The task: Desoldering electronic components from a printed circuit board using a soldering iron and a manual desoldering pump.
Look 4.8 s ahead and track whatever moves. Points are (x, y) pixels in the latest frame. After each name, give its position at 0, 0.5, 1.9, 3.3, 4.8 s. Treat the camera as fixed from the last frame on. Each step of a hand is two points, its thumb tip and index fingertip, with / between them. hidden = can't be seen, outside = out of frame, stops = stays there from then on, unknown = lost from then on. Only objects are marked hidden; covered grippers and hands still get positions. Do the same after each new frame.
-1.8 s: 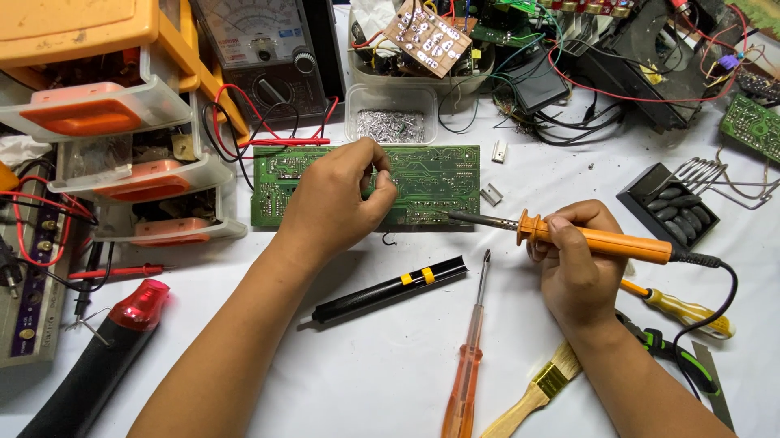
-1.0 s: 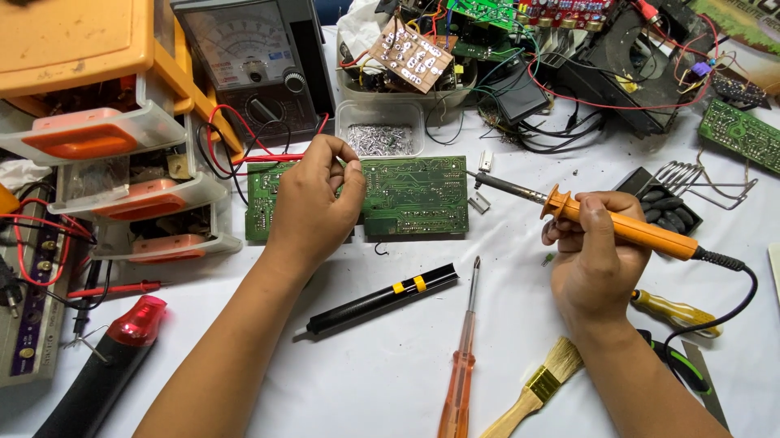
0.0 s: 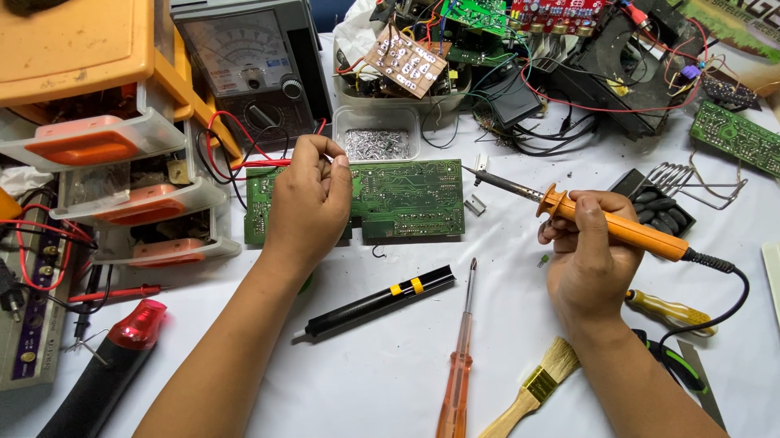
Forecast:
orange soldering iron: (596, 219) (593, 219) (599, 214) (502, 192) (482, 208)
left hand: (340, 162)/(340, 163) (339, 161)/(337, 163) (325, 149)/(323, 153) (320, 187)/(318, 182) (323, 189)/(323, 187)
right hand: (588, 198)/(579, 200) (584, 200)/(576, 202) (592, 192)/(586, 194) (486, 172)/(481, 178) (466, 192)/(462, 196)

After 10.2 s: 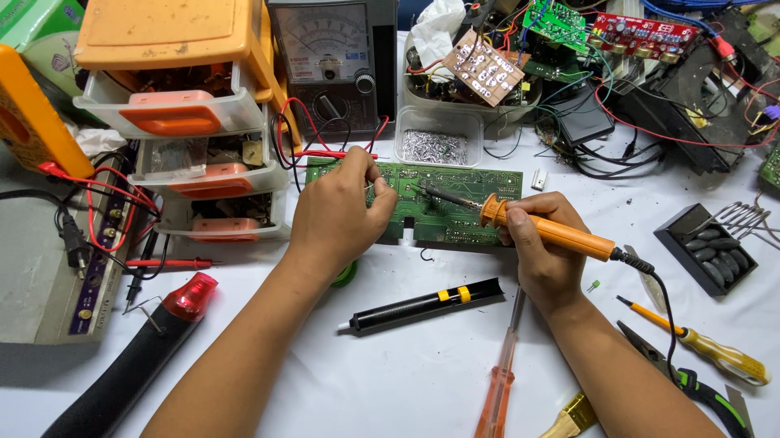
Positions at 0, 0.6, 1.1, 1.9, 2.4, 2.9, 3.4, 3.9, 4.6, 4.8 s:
left hand: (377, 183)/(376, 180) (365, 176)/(363, 168) (368, 196)/(366, 190) (372, 192)/(370, 187) stops

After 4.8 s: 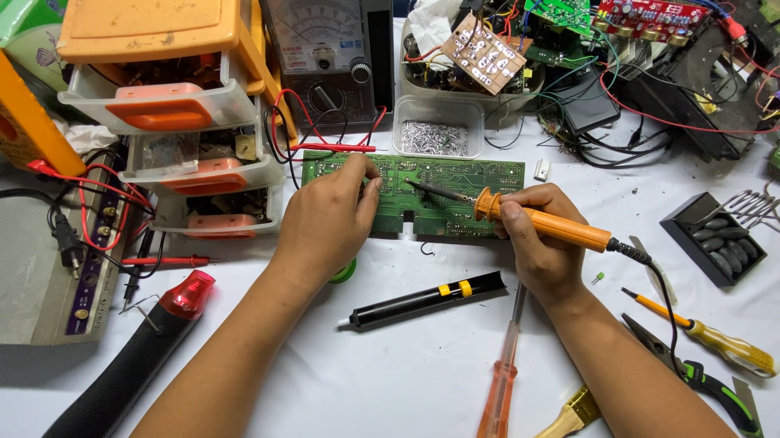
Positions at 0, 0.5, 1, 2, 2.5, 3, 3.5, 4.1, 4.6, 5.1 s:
orange soldering iron: (528, 217) (528, 217) (528, 216) (543, 213) (544, 212) (548, 216) (559, 220) (557, 221) (553, 220) (549, 221)
long green circuit board: (412, 196) (412, 196) (412, 196) (412, 196) (412, 196) (413, 198) (433, 203) (443, 205) stops
left hand: (371, 186)/(373, 179) (368, 182)/(370, 177) (368, 183)/(368, 176) (362, 182)/(362, 176) (355, 177)/(352, 175) (348, 175)/(350, 173) (362, 176)/(362, 179) (370, 179)/(372, 175) (384, 184)/(384, 180) (388, 190)/(387, 187)
right hand: (513, 203)/(507, 202) (514, 205)/(508, 202) (512, 203)/(507, 202) (531, 198)/(521, 200) (531, 198)/(521, 199) (536, 198)/(526, 200) (544, 202)/(533, 204) (541, 204)/(533, 206) (540, 202)/(529, 206) (536, 203)/(527, 206)

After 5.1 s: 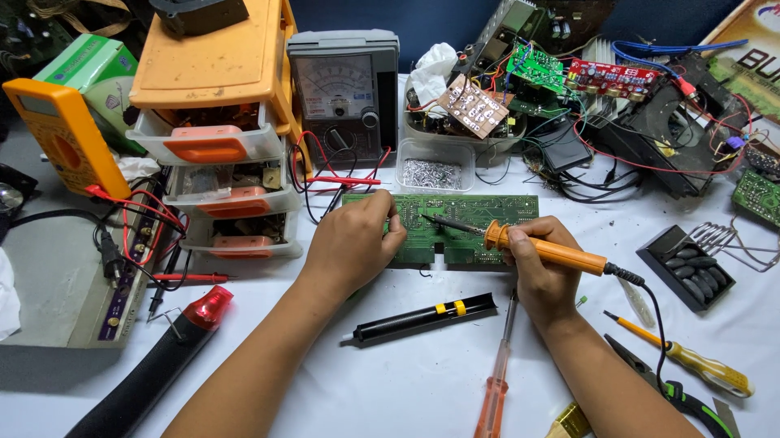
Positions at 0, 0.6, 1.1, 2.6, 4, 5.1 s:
left hand: (391, 216)/(390, 214) (392, 216)/(391, 217) (393, 216)/(391, 217) (385, 213)/(388, 206) (372, 203)/(376, 194) (379, 216)/(383, 212)

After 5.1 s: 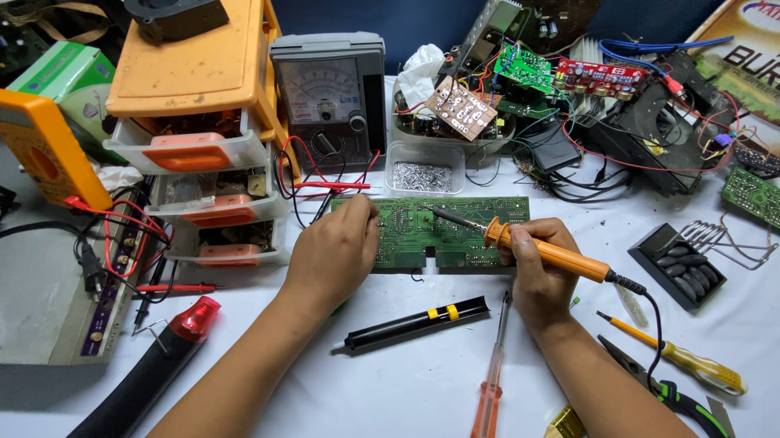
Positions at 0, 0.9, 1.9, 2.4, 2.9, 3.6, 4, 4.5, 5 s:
orange soldering iron: (534, 247) (547, 236) (549, 243) (573, 232) (555, 268) (552, 277) stops
long green circuit board: (430, 234) (428, 236) (465, 237) stops
left hand: (368, 221)/(372, 217) (329, 227)/(335, 222) (373, 222)/(375, 216) (375, 233)/(380, 227) (391, 248)/(388, 244) (387, 248)/(383, 249) (390, 251)/(385, 249) stops
right hand: (522, 230)/(512, 233) (537, 218)/(528, 220) (537, 222)/(527, 227) (559, 209)/(548, 215) (537, 252)/(530, 257) (536, 262)/(530, 265) stops

